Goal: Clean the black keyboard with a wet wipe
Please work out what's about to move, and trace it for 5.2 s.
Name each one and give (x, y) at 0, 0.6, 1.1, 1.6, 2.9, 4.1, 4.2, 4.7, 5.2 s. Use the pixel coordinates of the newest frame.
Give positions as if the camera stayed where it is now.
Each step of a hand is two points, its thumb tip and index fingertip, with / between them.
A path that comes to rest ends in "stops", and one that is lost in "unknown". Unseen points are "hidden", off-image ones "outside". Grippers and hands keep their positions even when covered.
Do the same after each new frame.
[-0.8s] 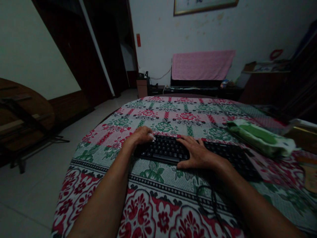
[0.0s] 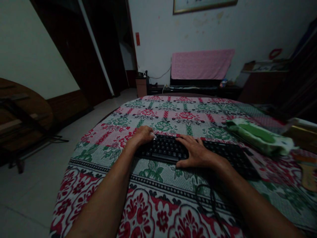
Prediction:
white wet wipe: (153, 136) (154, 136) (155, 135) (157, 137) (159, 137) (156, 135) (160, 137) stops
left hand: (152, 137)/(153, 137) (155, 137)/(155, 137) (155, 137)/(156, 136) (156, 138)/(157, 139) (159, 137)/(160, 137) (157, 136)/(158, 135) (159, 137)/(159, 137) stops

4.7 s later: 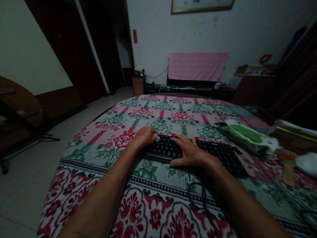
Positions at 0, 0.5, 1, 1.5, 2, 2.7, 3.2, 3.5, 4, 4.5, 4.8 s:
white wet wipe: (156, 136) (157, 137) (157, 136) (159, 136) (158, 136) (156, 139) (158, 138) (159, 138) (158, 138) (160, 139) (161, 139)
right hand: (173, 166)/(171, 139) (173, 166)/(171, 139) (173, 165)/(171, 139) (173, 166)/(171, 139) (183, 142)/(184, 140) (182, 144)/(183, 139) (182, 143)/(183, 139) (185, 142)/(183, 139) (184, 142)/(183, 140) (184, 142)/(183, 139) (186, 141)/(183, 138)

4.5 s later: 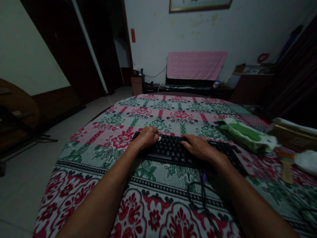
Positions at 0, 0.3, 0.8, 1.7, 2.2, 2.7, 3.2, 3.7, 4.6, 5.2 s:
white wet wipe: (159, 138) (160, 139) (162, 139) (163, 140) (165, 140) (166, 140) (166, 140) (167, 140) (166, 139) (163, 139)
left hand: (157, 137)/(160, 137) (158, 137)/(160, 137) (160, 138)/(162, 137) (161, 138)/(164, 137) (163, 139)/(166, 138) (163, 138)/(166, 138) (165, 138)/(167, 138) (164, 138)/(167, 138) (164, 138)/(166, 137) (161, 138)/(163, 138)
right hand: (183, 142)/(182, 138) (185, 140)/(182, 137) (188, 138)/(185, 138) (189, 138)/(185, 137) (189, 138)/(185, 137) (189, 138)/(185, 137) (189, 138)/(185, 137) (189, 138)/(185, 137) (194, 137)/(190, 136) (189, 138)/(188, 142)

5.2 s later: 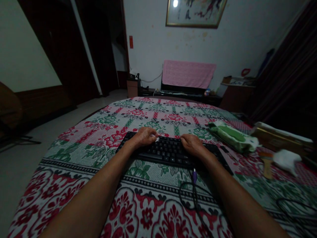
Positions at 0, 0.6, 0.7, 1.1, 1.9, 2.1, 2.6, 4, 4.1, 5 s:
white wet wipe: (157, 139) (159, 142) (160, 142) (160, 142) (161, 142) (161, 142) (164, 142) stops
left hand: (155, 138)/(157, 138) (157, 141)/(159, 140) (158, 141)/(160, 141) (159, 141)/(160, 140) (159, 140)/(161, 140) (159, 141)/(160, 140) (162, 141)/(165, 141) stops

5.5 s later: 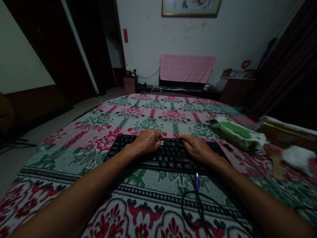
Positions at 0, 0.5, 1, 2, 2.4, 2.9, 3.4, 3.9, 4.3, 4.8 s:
white wet wipe: (161, 142) (164, 143) (163, 142) (165, 143) (166, 143) (163, 142) (159, 144) (164, 135) (168, 138) (185, 132)
left hand: (159, 141)/(161, 140) (161, 142)/(163, 142) (161, 142)/(163, 141) (163, 142)/(165, 141) (164, 142)/(166, 142) (160, 141)/(163, 140) (156, 141)/(159, 141) (163, 136)/(166, 135) (172, 136)/(172, 136) (159, 133)/(162, 132)
right hand: (185, 142)/(178, 139) (185, 142)/(178, 139) (185, 141)/(178, 139) (185, 141)/(178, 139) (184, 141)/(178, 139) (184, 141)/(178, 139) (184, 141)/(177, 139) (182, 140)/(176, 137) (174, 137)/(170, 133) (184, 129)/(181, 130)

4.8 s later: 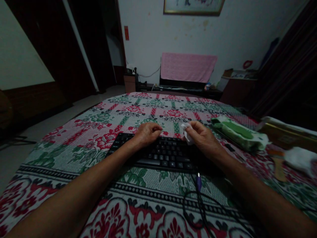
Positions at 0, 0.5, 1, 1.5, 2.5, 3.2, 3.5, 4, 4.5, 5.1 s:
white wet wipe: (187, 132) (169, 142) (169, 143) (170, 143) (171, 144) (174, 145) (176, 143) (176, 144) (177, 145) (174, 143)
left hand: (160, 132)/(163, 131) (159, 136)/(163, 139) (159, 137)/(163, 140) (161, 139)/(162, 139) (160, 139)/(163, 140) (161, 139)/(163, 138) stops
right hand: (186, 128)/(183, 129) (173, 143)/(168, 141) (175, 143)/(170, 142) (177, 143)/(171, 142) (178, 144)/(172, 142) (179, 144)/(174, 143) (182, 143)/(176, 142) (182, 143)/(177, 143) (181, 144)/(176, 143) (181, 143)/(174, 142)

